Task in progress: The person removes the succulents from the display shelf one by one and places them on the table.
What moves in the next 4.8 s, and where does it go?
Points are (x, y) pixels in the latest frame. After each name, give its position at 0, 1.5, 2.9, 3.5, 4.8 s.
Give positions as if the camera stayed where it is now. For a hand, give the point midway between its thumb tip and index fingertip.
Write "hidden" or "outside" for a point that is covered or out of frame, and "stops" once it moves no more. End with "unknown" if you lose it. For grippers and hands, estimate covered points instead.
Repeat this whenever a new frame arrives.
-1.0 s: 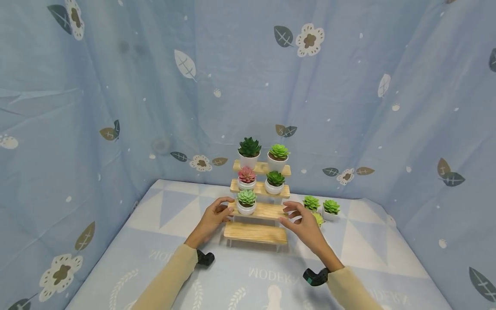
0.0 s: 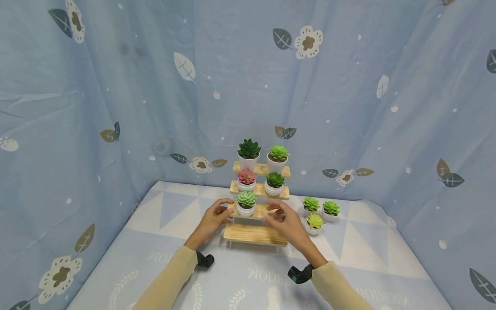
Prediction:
pale mint-green succulent in white pot: (246, 203) (246, 203) (246, 203) (248, 203) (262, 203)
right hand: (262, 210) (248, 202) (243, 203) (245, 202) (259, 202)

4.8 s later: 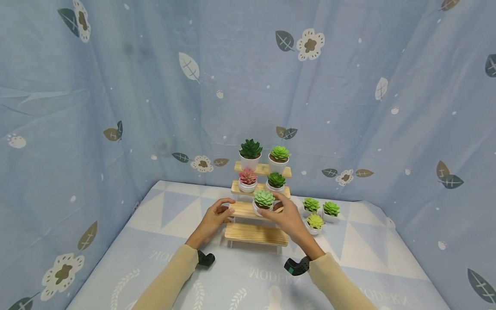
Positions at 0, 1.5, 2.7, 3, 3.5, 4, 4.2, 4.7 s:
pale mint-green succulent in white pot: (263, 202) (297, 207) (331, 214) (337, 218) (341, 222) (341, 225) stops
right hand: (260, 201) (294, 206) (328, 214) (333, 216) (339, 221) (338, 226) stops

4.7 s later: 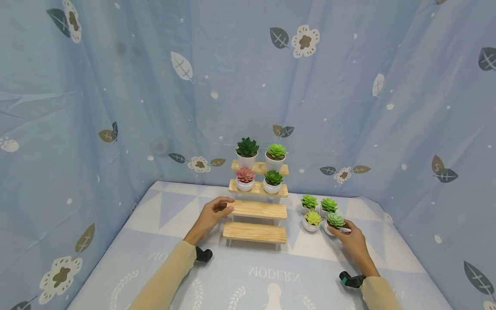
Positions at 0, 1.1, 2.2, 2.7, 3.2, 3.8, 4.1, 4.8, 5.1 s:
right hand: (335, 223) (340, 212) (311, 189) (291, 186) (277, 183) stops

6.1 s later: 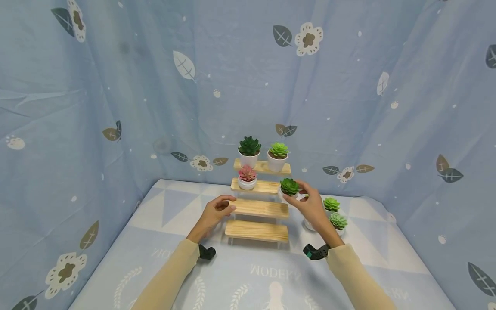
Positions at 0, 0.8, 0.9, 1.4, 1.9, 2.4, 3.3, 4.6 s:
small dark green succulent in white pot: (289, 190) (302, 199) (304, 200) (310, 206) (313, 215) (319, 223) (323, 236) (320, 240)
right hand: (286, 188) (299, 198) (300, 199) (307, 204) (312, 212) (315, 220) (322, 234) (318, 238)

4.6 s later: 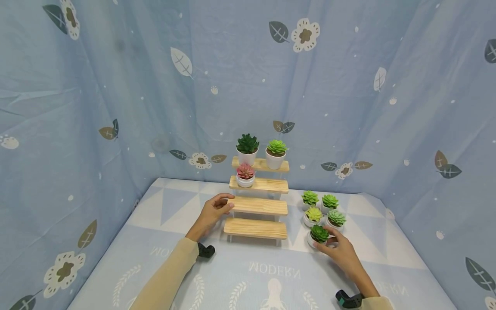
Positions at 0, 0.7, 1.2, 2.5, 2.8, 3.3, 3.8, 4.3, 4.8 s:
right hand: (316, 235) (320, 222) (307, 208) (264, 181) (257, 177) (248, 174) (246, 174) stops

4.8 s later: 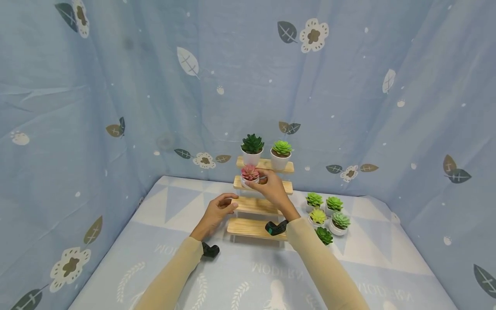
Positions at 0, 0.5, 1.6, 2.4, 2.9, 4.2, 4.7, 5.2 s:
pink succulent in white pot: (250, 176) (251, 176) (260, 178) (268, 182) (276, 183) (297, 195) (311, 204) (320, 210)
right hand: (247, 176) (247, 175) (255, 177) (264, 180) (272, 183) (294, 194) (307, 201) (318, 208)

